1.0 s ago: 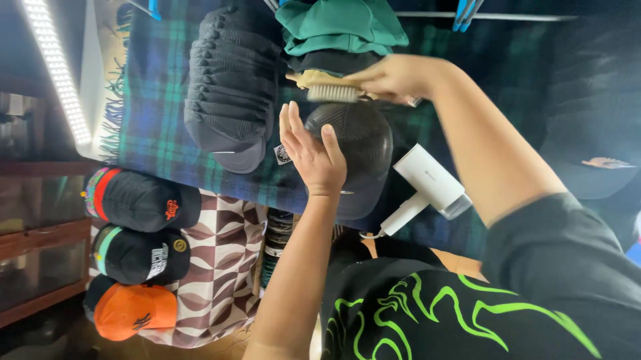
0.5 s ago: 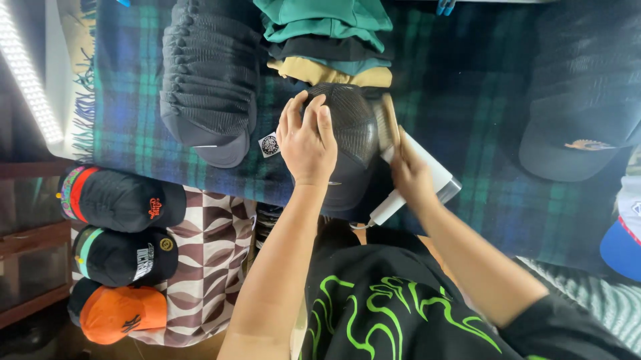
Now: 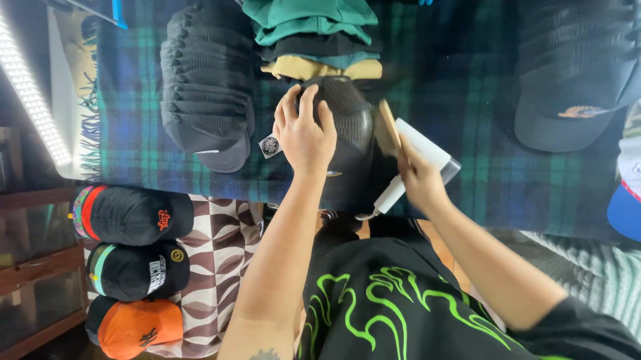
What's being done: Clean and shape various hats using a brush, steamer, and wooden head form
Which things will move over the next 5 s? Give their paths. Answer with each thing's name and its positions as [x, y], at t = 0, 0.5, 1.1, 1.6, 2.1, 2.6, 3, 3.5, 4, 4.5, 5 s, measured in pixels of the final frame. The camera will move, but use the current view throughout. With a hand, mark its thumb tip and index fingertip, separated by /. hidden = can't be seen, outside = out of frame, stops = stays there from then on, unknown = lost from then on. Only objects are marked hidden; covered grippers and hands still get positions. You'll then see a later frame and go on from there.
wooden bristle brush: [390, 132] [387, 144] [379, 151] [344, 200] [330, 203] [309, 184] [321, 191] [343, 177] [289, 203] [323, 151] [357, 114]
left hand: [322, 104]/[314, 88] [347, 128]/[360, 108] [347, 126]/[357, 105] [348, 125]/[357, 104] [346, 124]/[355, 103] [346, 125]/[353, 102] [342, 124]/[349, 101] [339, 121]/[345, 98] [340, 116]/[352, 96] [281, 74]/[337, 69] [291, 75]/[338, 68]
right hand: [400, 159]/[397, 135] [383, 173]/[393, 147] [365, 172]/[383, 155] [325, 222]/[343, 206] [317, 230]/[329, 215] [322, 202]/[304, 183] [344, 222]/[324, 207] [317, 195]/[346, 188] [279, 232]/[285, 216] [333, 190]/[331, 163] [354, 157]/[355, 120]

